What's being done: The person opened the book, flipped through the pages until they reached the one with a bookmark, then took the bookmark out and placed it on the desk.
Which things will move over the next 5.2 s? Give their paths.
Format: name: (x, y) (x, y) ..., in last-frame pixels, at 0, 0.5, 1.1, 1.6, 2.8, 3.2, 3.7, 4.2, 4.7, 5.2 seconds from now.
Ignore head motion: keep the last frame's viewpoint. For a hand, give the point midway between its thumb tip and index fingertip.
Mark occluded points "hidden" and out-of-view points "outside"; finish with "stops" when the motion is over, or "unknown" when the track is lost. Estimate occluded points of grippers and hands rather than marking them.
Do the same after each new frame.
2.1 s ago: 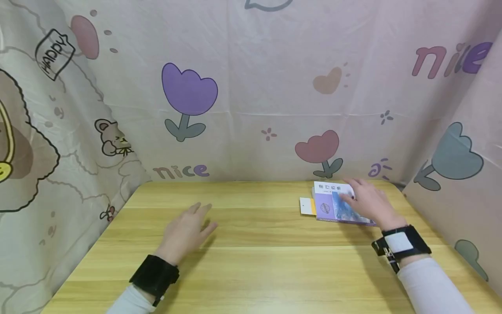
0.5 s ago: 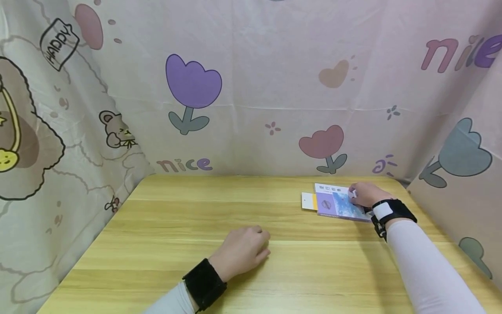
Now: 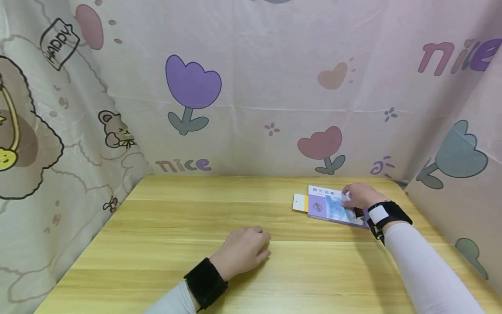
purple and white paperback book: (336, 207) (331, 211) (322, 218) (316, 223) (296, 239) (291, 243) (282, 247) (281, 243) (283, 239) (283, 238)
left hand: (264, 252) (267, 247) (269, 249) (269, 248) (251, 245) (248, 242) (252, 237) (255, 226) (260, 238) (265, 256)
right hand: (340, 202) (333, 205) (323, 212) (317, 217) (304, 232) (304, 242) (306, 263) (298, 266) (298, 257) (300, 250)

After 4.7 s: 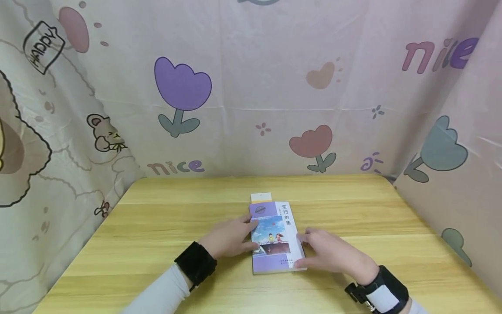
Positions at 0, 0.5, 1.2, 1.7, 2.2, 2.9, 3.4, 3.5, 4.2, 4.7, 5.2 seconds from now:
purple and white paperback book: (276, 236) (276, 235) (276, 235) (276, 235) (277, 235) (278, 234) (276, 233) (275, 233) (269, 233) (261, 232) (256, 233)
left hand: (254, 236) (259, 254) (261, 257) (262, 260) (264, 260) (263, 254) (254, 238) (251, 235) (232, 210) (226, 212) (219, 218)
right hand: (291, 254) (293, 246) (293, 247) (294, 246) (295, 246) (298, 239) (290, 227) (285, 226) (249, 232) (238, 245) (234, 253)

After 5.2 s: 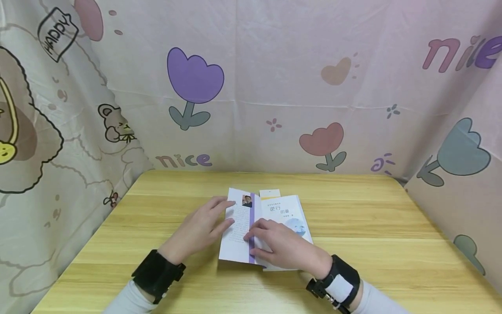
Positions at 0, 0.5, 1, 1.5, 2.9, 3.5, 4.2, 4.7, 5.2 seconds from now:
left hand: (228, 214) (231, 228) (234, 238) (235, 241) (235, 243) (235, 243) (236, 242) (237, 246) (233, 243)
right hand: (242, 249) (245, 260) (247, 263) (249, 259) (301, 226) (299, 226) (303, 227) (307, 224) (307, 214)

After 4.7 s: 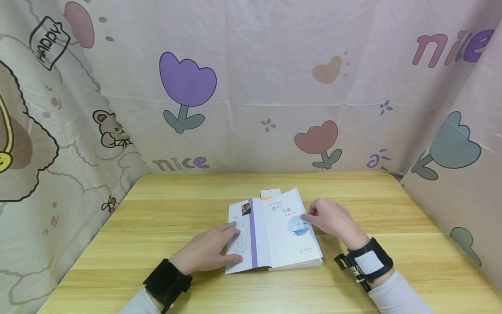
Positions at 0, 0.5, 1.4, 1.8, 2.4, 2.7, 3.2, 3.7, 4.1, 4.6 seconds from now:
left hand: (235, 247) (231, 243) (228, 234) (225, 229) (224, 221) (223, 218) (223, 219) (233, 243) (232, 247) (230, 252)
right hand: (303, 223) (302, 213) (287, 218) (280, 222) (263, 229) (257, 233) (251, 238) (250, 243) (253, 245) (271, 233)

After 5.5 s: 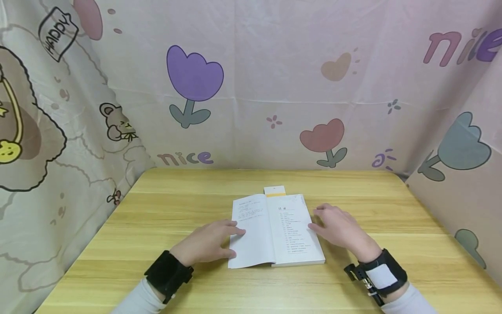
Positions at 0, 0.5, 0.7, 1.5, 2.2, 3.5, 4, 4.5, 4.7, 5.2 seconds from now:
right hand: (307, 222) (306, 227) (305, 228) (304, 227) (300, 223) (302, 221) (302, 221) (301, 220) (299, 224) (287, 226)

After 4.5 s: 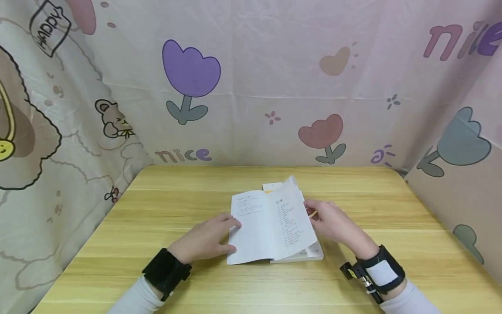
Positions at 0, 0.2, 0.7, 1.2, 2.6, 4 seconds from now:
left hand: (233, 241) (232, 241) (232, 240) (232, 237) (236, 222) (238, 240)
right hand: (300, 217) (298, 221) (286, 223) (274, 227) (251, 233) (281, 234)

